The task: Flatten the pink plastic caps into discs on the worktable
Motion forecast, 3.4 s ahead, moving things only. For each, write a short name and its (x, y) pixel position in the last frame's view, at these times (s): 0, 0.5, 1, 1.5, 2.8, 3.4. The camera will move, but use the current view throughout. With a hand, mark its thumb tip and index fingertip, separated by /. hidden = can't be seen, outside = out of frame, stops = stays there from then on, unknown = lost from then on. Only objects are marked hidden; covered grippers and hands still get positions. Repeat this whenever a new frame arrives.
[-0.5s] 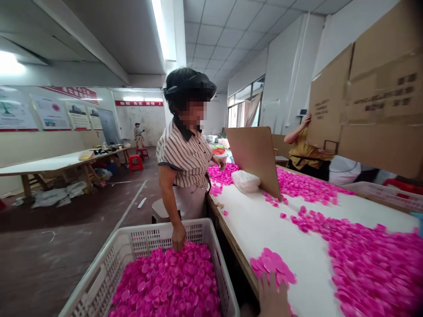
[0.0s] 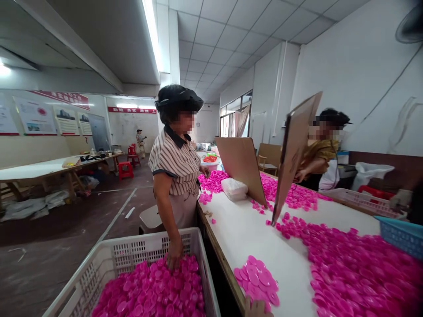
left hand: (267, 296)/(264, 285) outside outside outside outside outside

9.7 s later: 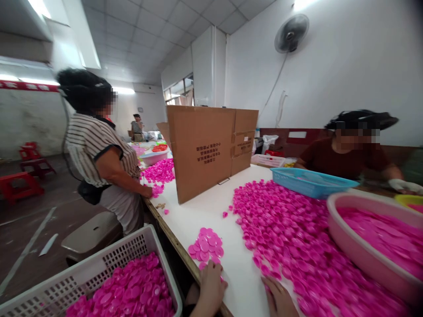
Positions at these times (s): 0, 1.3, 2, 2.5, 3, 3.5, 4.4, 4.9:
left hand: (223, 283)/(222, 271) (270, 269)/(266, 271) (270, 267)/(271, 269) (178, 256)/(174, 257) (241, 271)/(241, 264) (245, 283)/(246, 276) (234, 261)/(234, 263) (273, 278)/(272, 280)
right hand: (268, 288)/(262, 277) (270, 284)/(272, 288) (270, 287)/(280, 301) (266, 260)/(263, 249) unknown

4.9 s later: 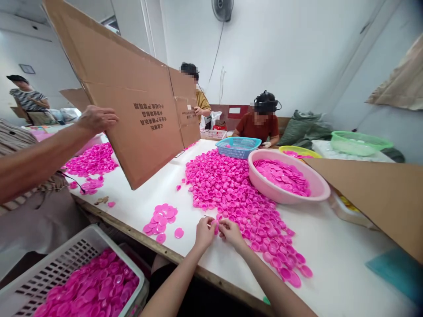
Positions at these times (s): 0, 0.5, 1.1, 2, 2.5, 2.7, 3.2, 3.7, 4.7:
pink plastic disc: (178, 232) (178, 232) (178, 232) (178, 232) (183, 231) (189, 233) (206, 235) hidden hidden
left hand: (215, 222)/(215, 223) (214, 217)/(212, 222) (212, 216)/(214, 215) (128, 249)/(122, 255) (181, 232)/(181, 228) (189, 231)/(187, 234) (209, 238)/(208, 235) (205, 226)/(205, 221) (159, 232)/(160, 232)
right hand: (218, 224)/(217, 224) (217, 230)/(216, 232) (218, 232)/(219, 232) (214, 209)/(207, 202) (209, 241)/(204, 242) (210, 235)/(206, 236) (210, 237)/(209, 239) (209, 237)/(212, 237) (206, 234)/(206, 244)

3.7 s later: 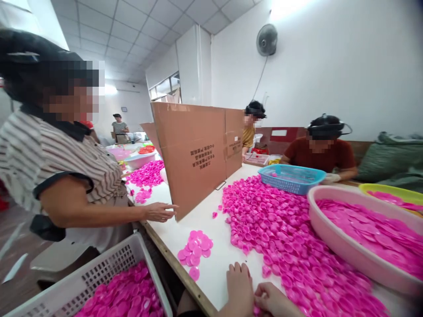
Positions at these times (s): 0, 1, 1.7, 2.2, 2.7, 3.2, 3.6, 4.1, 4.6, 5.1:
pink plastic cap: hidden hidden hidden hidden (254, 286) (261, 275) (257, 276) hidden hidden hidden
left hand: (247, 277)/(246, 269) (195, 265)/(195, 265) (209, 252)/(209, 239) (208, 253)/(208, 247) (208, 254)/(206, 247) (253, 276)/(258, 273) (255, 273)/(255, 271) (254, 268)/(250, 259) (249, 266)/(253, 260) (254, 260)/(253, 267)
right hand: (252, 296)/(256, 298) (250, 291)/(250, 307) (246, 258)/(242, 242) unknown

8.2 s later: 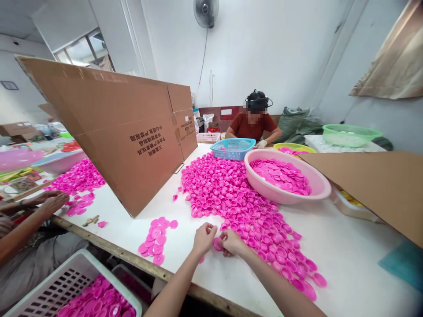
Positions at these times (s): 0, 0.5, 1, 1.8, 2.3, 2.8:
left hand: (217, 228)/(216, 230) (216, 226)/(216, 224) (215, 225)/(216, 230) (174, 235)/(172, 220) (174, 237)/(180, 228) (179, 235)/(182, 228)
right hand: (219, 242)/(220, 241) (224, 248)/(225, 248) (218, 246)/(221, 250) (219, 216)/(216, 213) unknown

